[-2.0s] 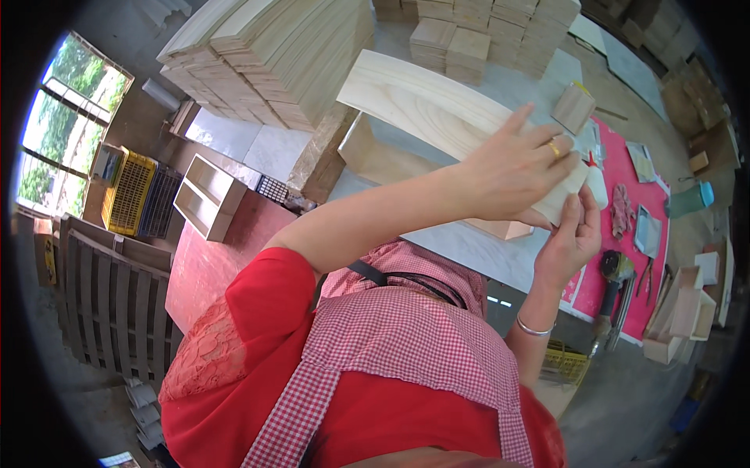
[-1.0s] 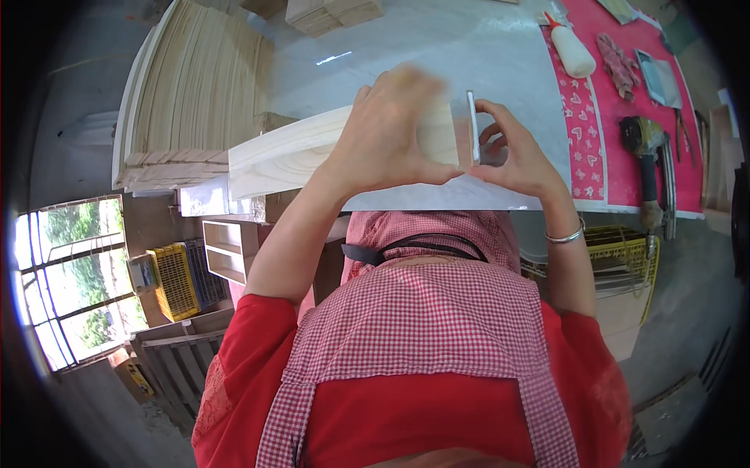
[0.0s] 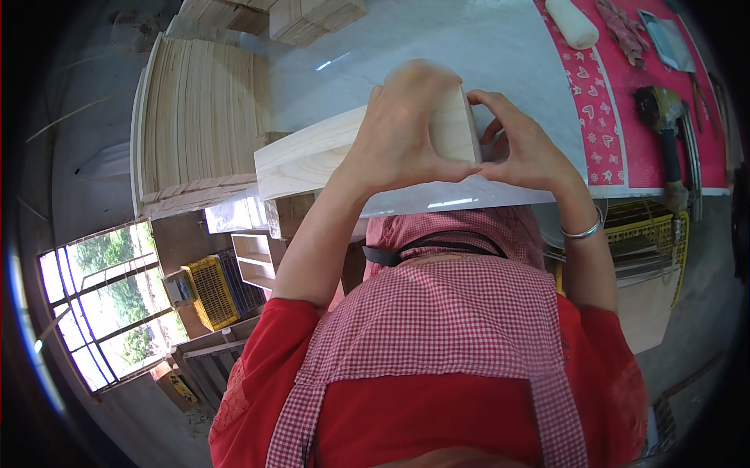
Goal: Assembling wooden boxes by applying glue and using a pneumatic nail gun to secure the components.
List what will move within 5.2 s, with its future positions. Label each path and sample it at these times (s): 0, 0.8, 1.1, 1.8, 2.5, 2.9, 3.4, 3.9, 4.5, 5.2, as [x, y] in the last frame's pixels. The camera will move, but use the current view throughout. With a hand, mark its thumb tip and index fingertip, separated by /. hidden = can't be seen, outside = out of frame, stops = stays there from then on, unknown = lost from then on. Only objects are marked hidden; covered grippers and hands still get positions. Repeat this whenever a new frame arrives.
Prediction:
long pale wooden side plank: [361, 143] [361, 146] [362, 146] [357, 149] [362, 146] [361, 145] [362, 138] [365, 128] stops
rectangular wooden box frame: [381, 150] [375, 153] [377, 152] [375, 153] [375, 153] [374, 155] [359, 174] [349, 180] [345, 180] [338, 180]
yellow pneumatic nail gun: [664, 123] [664, 123] [664, 123] [664, 123] [664, 123] [664, 123] [664, 110] [671, 93] [580, 118] [573, 100]
left hand: [465, 164]/[455, 82] [467, 166]/[451, 82] [466, 162]/[451, 80] [463, 169]/[448, 83] [462, 160]/[451, 84] [466, 156]/[452, 78] [478, 148]/[460, 70] [485, 143]/[465, 66] [490, 139]/[468, 71] [491, 144]/[461, 77]
right hand: [478, 172]/[472, 97] [464, 175]/[466, 82] [476, 217]/[472, 131] [607, 36]/[613, 31] [471, 132]/[471, 87] [501, 197]/[489, 159] [662, 128]/[683, 113] [669, 141]/[678, 127] [584, 180]/[600, 105] [577, 163]/[583, 93]

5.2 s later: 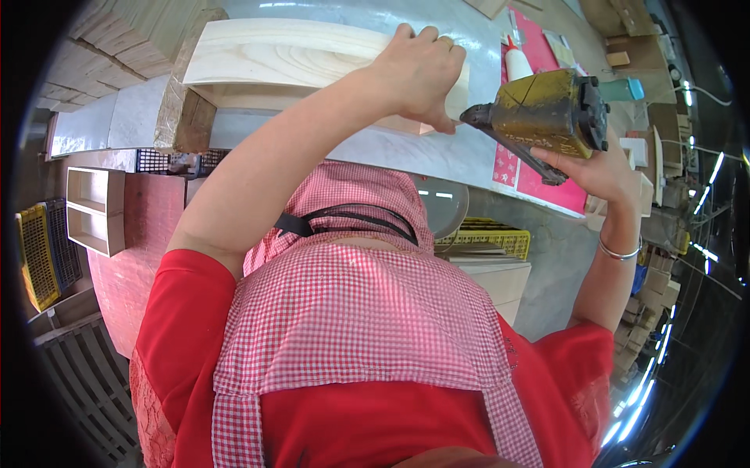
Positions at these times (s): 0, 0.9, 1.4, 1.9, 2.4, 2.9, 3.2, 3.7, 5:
long pale wooden side plank: [328, 55] [328, 58] [330, 62] [458, 95] [434, 93] [435, 96] [437, 100] [435, 98] [445, 105]
rectangular wooden box frame: [328, 82] [329, 81] [327, 85] [445, 111] [415, 114] [415, 114] [414, 112] [412, 111] [429, 118]
yellow pneumatic nail gun: [545, 117] [544, 64] [575, 124] [603, 153] [572, 108] [507, 45] [478, 37] [483, 36] [502, 50]
left hand: [443, 121]/[446, 62] [443, 126]/[436, 66] [348, 145]/[340, 110] [434, 171]/[439, 140] [371, 46]/[378, 58] [393, 50]/[389, 64] [388, 55]/[394, 64] [388, 124]/[391, 43] [399, 113]/[381, 44]
right hand: [537, 152]/[548, 116] [537, 96]/[541, 69] [564, 148]/[573, 123] [587, 182]/[597, 162] [570, 152]/[578, 118] [512, 94]/[513, 56] [487, 84]/[489, 48] [494, 88]/[495, 50] [509, 99]/[509, 63]

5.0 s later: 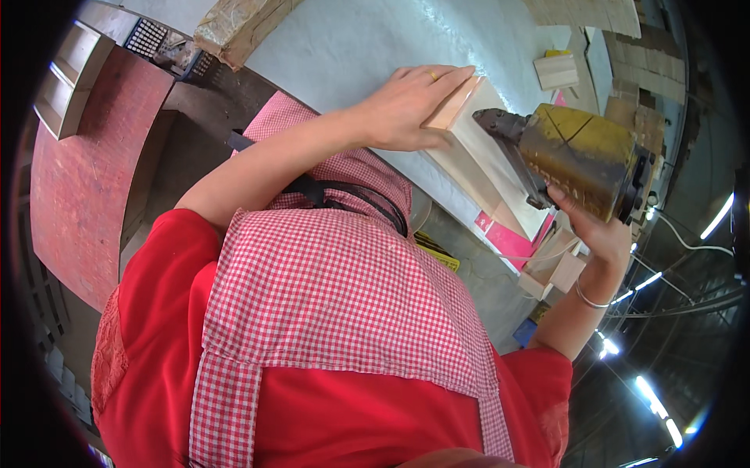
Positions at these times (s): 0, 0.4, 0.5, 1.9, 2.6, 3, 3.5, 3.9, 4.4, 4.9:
long pale wooden side plank: [502, 164] [501, 173] [499, 173] [473, 90] [472, 89] [445, 154] [427, 122] [426, 116] stops
rectangular wooden box frame: [483, 166] [481, 173] [479, 173] [444, 109] [448, 113] [478, 133] [453, 95] stops
yellow pneumatic nail gun: [574, 161] [559, 167] [558, 167] [524, 212] stops
white glue bottle with red nozzle: [537, 140] [537, 140] [537, 140] [537, 140] [537, 140] [537, 140] [537, 140] [533, 139] [519, 134] [464, 100]
left hand: [442, 134]/[471, 70] [433, 114]/[463, 73] [434, 113]/[464, 73] [384, 25]/[367, 22] [325, 12]/[325, 37] outside outside outside/[349, 1] [428, 170]/[427, 150] [410, 162]/[411, 146]
right hand: [550, 190]/[564, 164] [538, 210]/[552, 171] [536, 210]/[551, 171] [509, 227]/[530, 219] [498, 215]/[486, 195] [538, 221]/[520, 184] [538, 145]/[509, 138] [524, 141]/[539, 149] [545, 155]/[547, 143] [459, 114]/[503, 86]

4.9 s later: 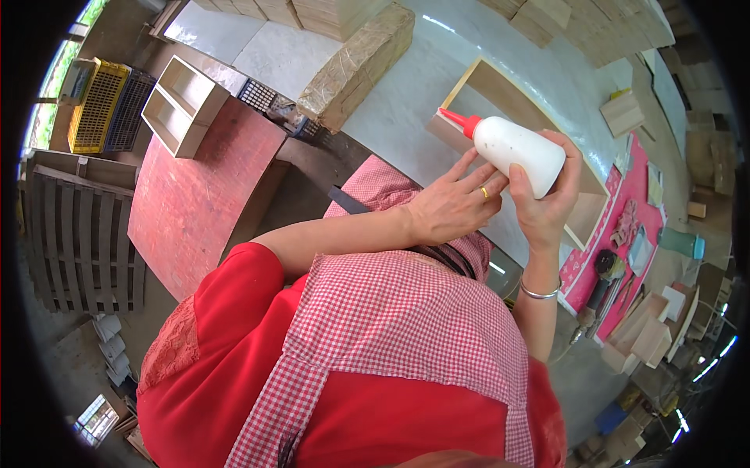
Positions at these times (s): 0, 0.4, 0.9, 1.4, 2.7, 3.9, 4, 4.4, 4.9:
white glue bottle with red nozzle: [516, 152] [528, 130] [543, 102] [579, 147] [620, 256] [509, 171] [517, 181] [558, 235] [584, 292]
left hand: [484, 218]/[484, 203] [481, 220]/[485, 204] [481, 217]/[481, 204] [475, 222]/[478, 205] [469, 216]/[474, 196] [471, 230]/[479, 210] [471, 233]/[479, 213] [473, 242]/[481, 223] [470, 247]/[478, 225]
right hand: [511, 166]/[549, 133] [523, 142]/[558, 116] [537, 109]/[571, 93] [574, 152]/[605, 141] [616, 258]/[638, 259] [499, 181]/[542, 158] [508, 188]/[551, 168] [551, 242]/[587, 231] [579, 294]/[607, 293]

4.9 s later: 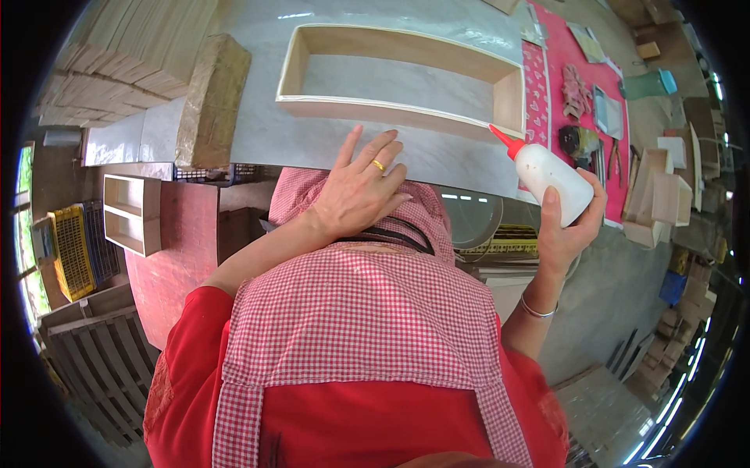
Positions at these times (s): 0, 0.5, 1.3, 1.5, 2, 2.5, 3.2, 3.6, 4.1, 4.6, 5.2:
white glue bottle with red nozzle: [551, 181] [573, 185] [543, 69] stops
thin plywood panel: hidden hidden [551, 330] [518, 336] [513, 332] [575, 332] [364, 76] [378, 71] [407, 75] [417, 78] [420, 79]
left hand: [405, 198]/[399, 173] [403, 193]/[395, 169] [365, 181]/[372, 158] [370, 184]/[380, 164] [377, 189]/[388, 168] [378, 179]/[382, 169] [285, 127]/[270, 120] [294, 108]/[281, 93] [284, 108]/[275, 95] [281, 109]/[270, 99] [276, 110]/[266, 100]
right hand: [547, 187]/[581, 170] [572, 187]/[600, 180] [595, 156]/[606, 159] [531, 317]/[536, 331] [488, 318]/[494, 346] [544, 317]/[547, 337] [522, 144]/[520, 50] [498, 122]/[481, 38] [479, 122]/[466, 47] [491, 111]/[497, 58] [520, 145]/[525, 142]

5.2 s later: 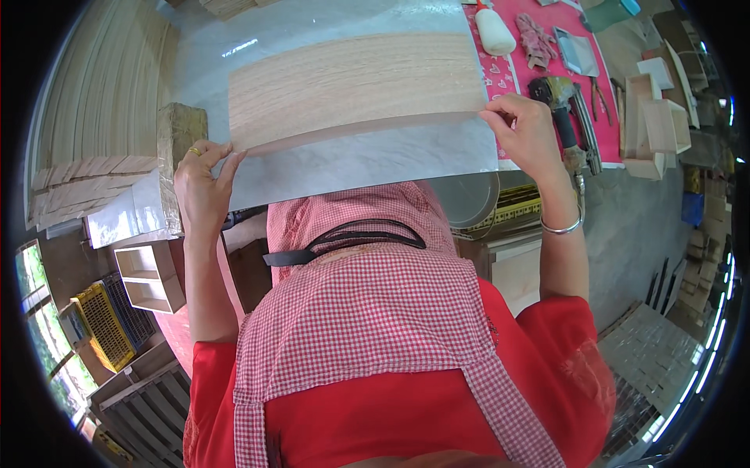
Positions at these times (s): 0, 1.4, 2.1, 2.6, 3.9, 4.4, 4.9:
long pale wooden side plank: [361, 126] [361, 126] [361, 126] [354, 126] [380, 139] hidden hidden
rectangular wooden box frame: [357, 108] [357, 108] [357, 108] [351, 110] [380, 121] [424, 79] [436, 68]
yellow pneumatic nail gun: [559, 105] [564, 111] [553, 120] [539, 118] [513, 107] [495, 111] [505, 116]
thin plywood panel: [355, 84] [317, 91] [308, 92] [325, 93] [325, 112] [365, 77] [398, 52]
left hand: [238, 155]/[226, 149] [423, 106]/[418, 51] [429, 103]/[414, 45] [293, 145]/[268, 77] [311, 150]/[280, 100] [360, 137]/[332, 68] [365, 118]/[345, 48]
right hand: [486, 115]/[491, 110] [561, 138]/[570, 146] [543, 150]/[557, 166] [531, 145]/[541, 151] [508, 152]/[523, 147] [494, 181]/[502, 145] [499, 174]/[510, 152]

